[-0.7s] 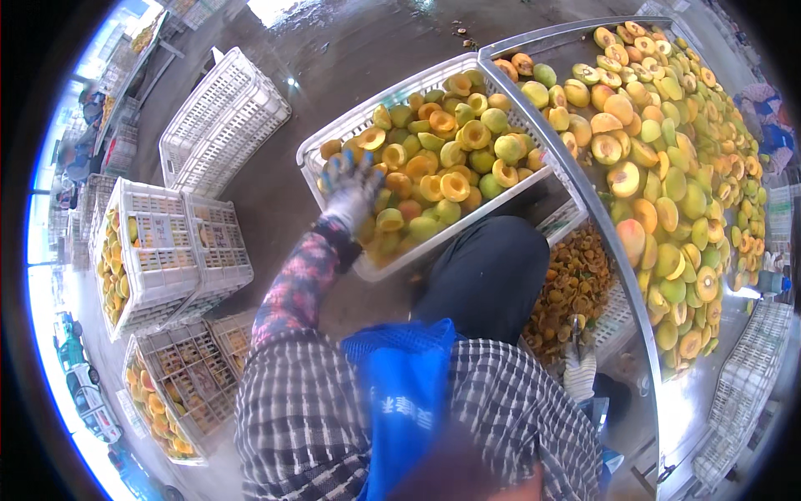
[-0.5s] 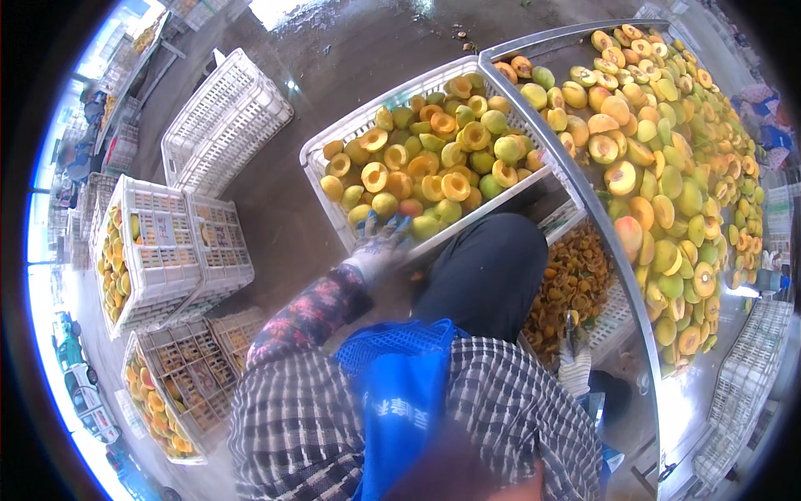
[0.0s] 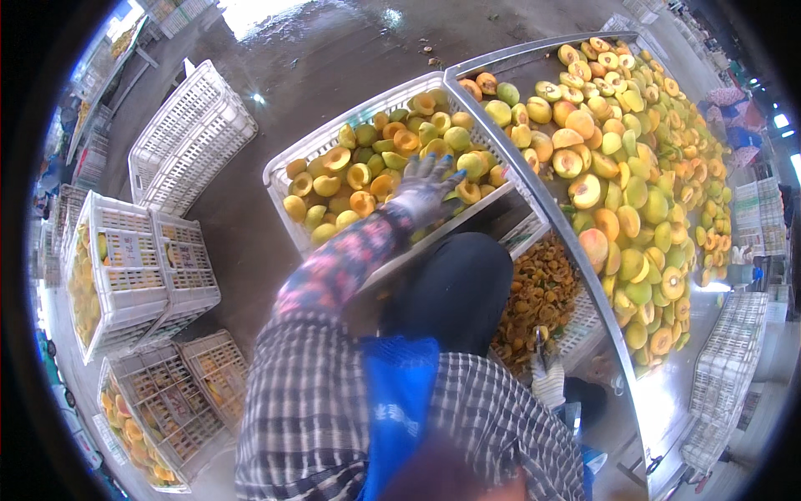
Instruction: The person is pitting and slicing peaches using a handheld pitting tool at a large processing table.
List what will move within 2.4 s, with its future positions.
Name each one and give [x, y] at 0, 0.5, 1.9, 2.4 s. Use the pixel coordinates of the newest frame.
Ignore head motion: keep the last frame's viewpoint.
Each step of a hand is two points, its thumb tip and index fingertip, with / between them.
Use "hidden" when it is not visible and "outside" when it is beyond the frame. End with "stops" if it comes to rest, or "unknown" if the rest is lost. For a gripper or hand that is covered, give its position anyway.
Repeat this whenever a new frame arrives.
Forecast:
left hand: [455, 196]/[461, 169] [492, 150]/[482, 144] [372, 150]/[360, 134] [423, 204]/[418, 180]

